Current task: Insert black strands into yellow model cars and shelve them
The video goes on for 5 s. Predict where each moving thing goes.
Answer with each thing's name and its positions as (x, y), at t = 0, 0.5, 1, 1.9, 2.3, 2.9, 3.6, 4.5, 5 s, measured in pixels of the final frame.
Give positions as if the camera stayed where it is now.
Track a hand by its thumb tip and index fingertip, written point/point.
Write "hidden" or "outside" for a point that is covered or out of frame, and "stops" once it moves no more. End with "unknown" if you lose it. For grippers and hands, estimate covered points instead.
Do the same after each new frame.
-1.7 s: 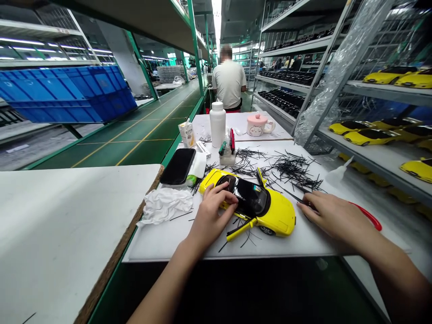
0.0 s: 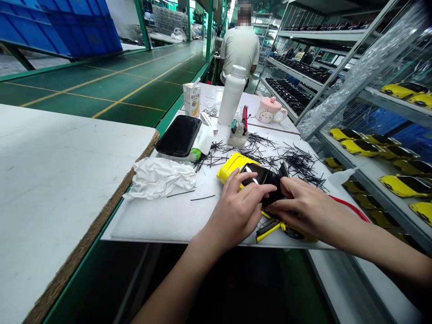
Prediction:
red-handled scissors: (344, 205) (344, 205) (344, 205) (334, 204) (324, 225) (302, 220) (336, 207) (329, 204) (322, 201)
white squeeze glue bottle: (340, 179) (340, 179) (340, 179) (340, 179) (340, 179) (340, 179) (340, 179) (321, 196) (302, 214)
thin black strand: hidden (270, 210) (279, 206) (271, 189) (271, 190) (270, 192) (268, 187) hidden hidden
left hand: (258, 202)/(276, 192) (263, 207)/(268, 212) (271, 205)/(269, 212) (262, 188)/(251, 192) (262, 190)/(250, 192) (263, 192)/(252, 194) (261, 184)/(247, 189) (249, 189)/(246, 197) (246, 193)/(248, 201)
right hand: (274, 210)/(269, 212) (278, 208)/(273, 215) (286, 201)/(278, 209) (347, 214)/(349, 200) (326, 241)/(325, 214) (307, 235)/(303, 209) (339, 217)/(339, 204) unknown

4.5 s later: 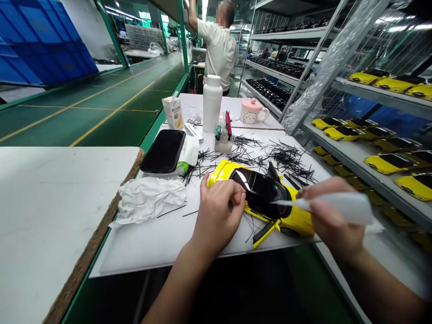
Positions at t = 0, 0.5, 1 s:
red-handled scissors: (320, 197) (310, 198) (310, 198)
white squeeze glue bottle: (310, 188) (290, 213) (291, 214)

